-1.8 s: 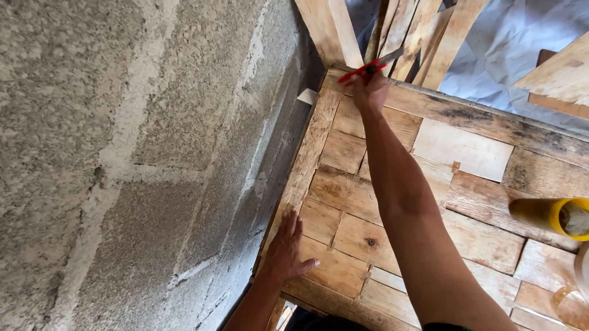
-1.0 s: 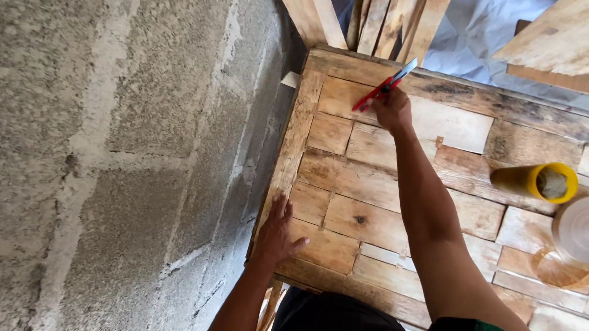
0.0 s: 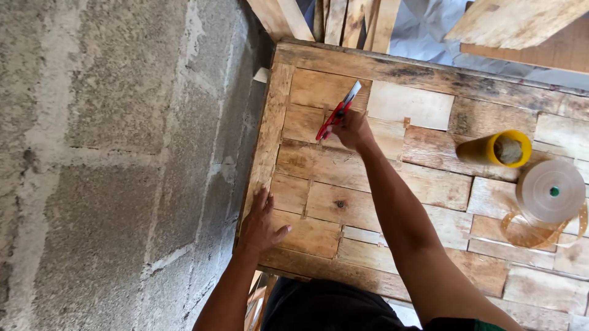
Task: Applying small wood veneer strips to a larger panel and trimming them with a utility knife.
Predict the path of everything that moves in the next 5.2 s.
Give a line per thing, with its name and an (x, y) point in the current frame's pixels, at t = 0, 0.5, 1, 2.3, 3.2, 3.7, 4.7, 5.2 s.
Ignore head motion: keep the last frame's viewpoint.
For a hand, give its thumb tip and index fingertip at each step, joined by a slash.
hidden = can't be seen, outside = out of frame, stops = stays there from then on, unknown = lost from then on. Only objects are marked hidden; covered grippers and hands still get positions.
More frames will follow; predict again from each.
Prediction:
red utility knife: (339, 111) (336, 120) (341, 120) (338, 119) (339, 129) (338, 137) (449, 194) (454, 160)
left hand: (289, 227)/(269, 192) (292, 228)/(270, 193) (292, 229)/(269, 193) (292, 228)/(270, 192) (293, 229)/(270, 194) (291, 225)/(269, 193) (356, 204)/(343, 182) (399, 185)/(394, 154)
right hand: (329, 128)/(335, 123) (327, 136)/(336, 129) (330, 134)/(338, 129) (327, 133)/(335, 127) (330, 144)/(338, 138) (326, 150)/(335, 143) (430, 195)/(434, 195) (440, 166)/(446, 162)

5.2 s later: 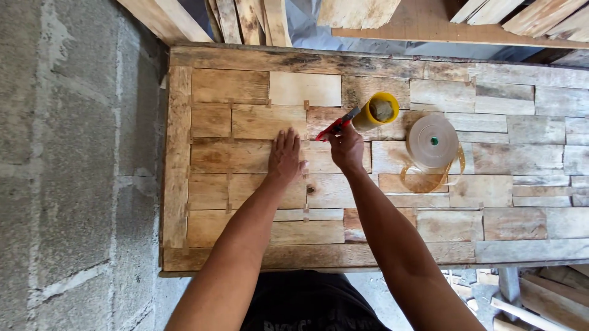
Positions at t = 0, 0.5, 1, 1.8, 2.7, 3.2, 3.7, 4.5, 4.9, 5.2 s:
red utility knife: (338, 124) (327, 119) (335, 115) (337, 113) (331, 117) (330, 116) (332, 116) (325, 116) stops
left hand: (307, 160)/(296, 132) (306, 158)/(298, 132) (304, 158)/(297, 132) (313, 170)/(297, 131) (314, 174)/(295, 133) (314, 174)/(295, 132) (314, 175)/(295, 132) stops
right hand: (328, 132)/(332, 128) (315, 130)/(323, 124) (322, 125)/(331, 120) (323, 121)/(332, 118) (318, 128)/(328, 122) (316, 126)/(328, 119) (318, 124)/(326, 120) (315, 129)/(322, 122) stops

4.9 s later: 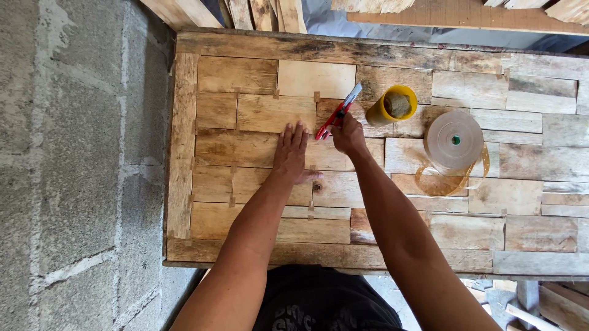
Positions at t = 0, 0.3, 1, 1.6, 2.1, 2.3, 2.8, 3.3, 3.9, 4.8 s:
red utility knife: (339, 112) (338, 113) (336, 111) (339, 108) (342, 107) (343, 108) (338, 109) (342, 122) (375, 199) (382, 203)
left hand: (322, 178)/(305, 128) (322, 178)/(304, 128) (321, 179)/(303, 129) (322, 178)/(303, 129) (322, 180)/(304, 128) (322, 179)/(304, 129) (323, 178)/(304, 127) (325, 169)/(305, 127) (330, 158)/(315, 123) (337, 160)/(323, 125)
right hand: (328, 124)/(338, 119) (328, 129)/(335, 121) (324, 123)/(335, 118) (326, 119)/(337, 113) (329, 121)/(340, 112) (331, 119)/(342, 112) (327, 122)/(336, 116) (338, 139)/(343, 133) (368, 212)/(375, 211) (373, 214)/(376, 208)

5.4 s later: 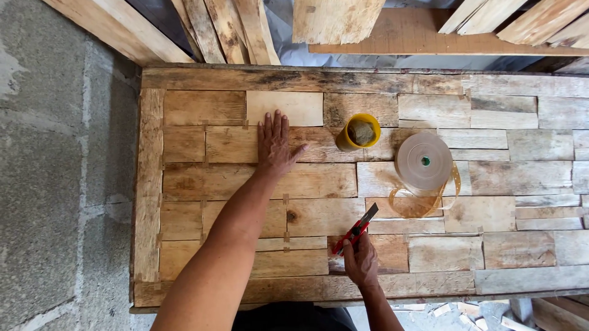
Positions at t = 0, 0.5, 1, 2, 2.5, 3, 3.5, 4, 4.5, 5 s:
red utility knife: (355, 230) (354, 229) (355, 226) (359, 226) (360, 224) (361, 221) (371, 229) (367, 290) (366, 300) (440, 265)
left hand: (309, 147)/(284, 116) (310, 146)/(284, 116) (311, 146)/(281, 114) (279, 147)/(246, 118) (284, 164)/(258, 131) (301, 233)/(290, 194) (293, 278)/(281, 238) (313, 322)/(309, 281) (330, 305)/(315, 272) (357, 293)/(349, 262)
right hand: (347, 239)/(349, 236) (347, 239)/(349, 236) (348, 237)/(350, 232) (349, 235)/(351, 233) (350, 234)/(351, 232) (351, 229)/(354, 228) (359, 234)/(360, 232) (353, 294)/(355, 292) (353, 305)/(354, 300) (428, 270)/(432, 269)

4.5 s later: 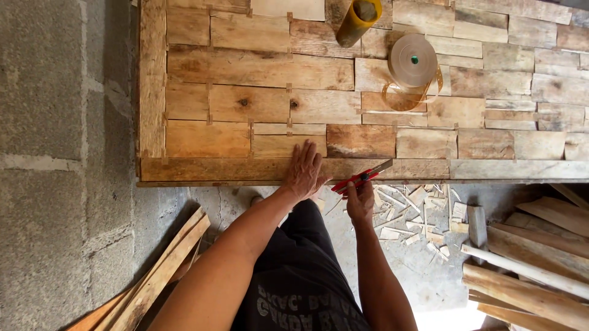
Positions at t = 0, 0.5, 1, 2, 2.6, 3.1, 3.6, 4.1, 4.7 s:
red utility knife: (363, 177) (442, 143) (489, 119) (520, 89) (479, 51) (480, 40) (487, 30) (509, 55) (514, 52)
roll of brown paper tape: (413, 61) (413, 61) (413, 61) (436, 53) (434, 54) (431, 54) (430, 51) (429, 48) (429, 54)
left hand: (330, 180)/(316, 154) (356, 164)/(350, 136) (418, 106)/(420, 105) (423, 81)/(417, 82) (380, 96)/(377, 97) (410, 94)/(403, 97) (412, 94)/(406, 96) (420, 59)/(414, 65) (428, 69)/(422, 76)
right hand: (350, 182)/(352, 179) (419, 152)/(422, 152) (456, 141)/(456, 138) (454, 122)/(462, 115) (417, 93)/(419, 87) (426, 82)/(427, 71) (430, 80)/(438, 63) (464, 92)/(468, 77) (458, 95)/(467, 74)

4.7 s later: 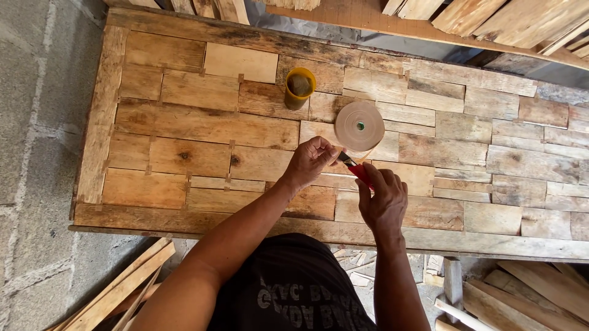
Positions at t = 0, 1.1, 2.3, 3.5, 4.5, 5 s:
red utility knife: (358, 171) (358, 167) (399, 173) (391, 176) stops
roll of brown paper tape: (359, 126) (363, 127) (347, 122) stops
short strip of brown tape: hidden hidden (282, 144) (295, 122) (292, 84) (284, 76)
left hand: (336, 150)/(334, 155) (337, 156)/(333, 158) (279, 146)/(276, 139) (287, 112)/(284, 108) (283, 77)/(253, 76) (295, 82)/(266, 85)
right hand: (358, 180)/(365, 163) (362, 177)/(369, 162) (378, 168)/(399, 162) (306, 128)/(304, 129) (303, 85)/(311, 81) (301, 83)/(310, 77)

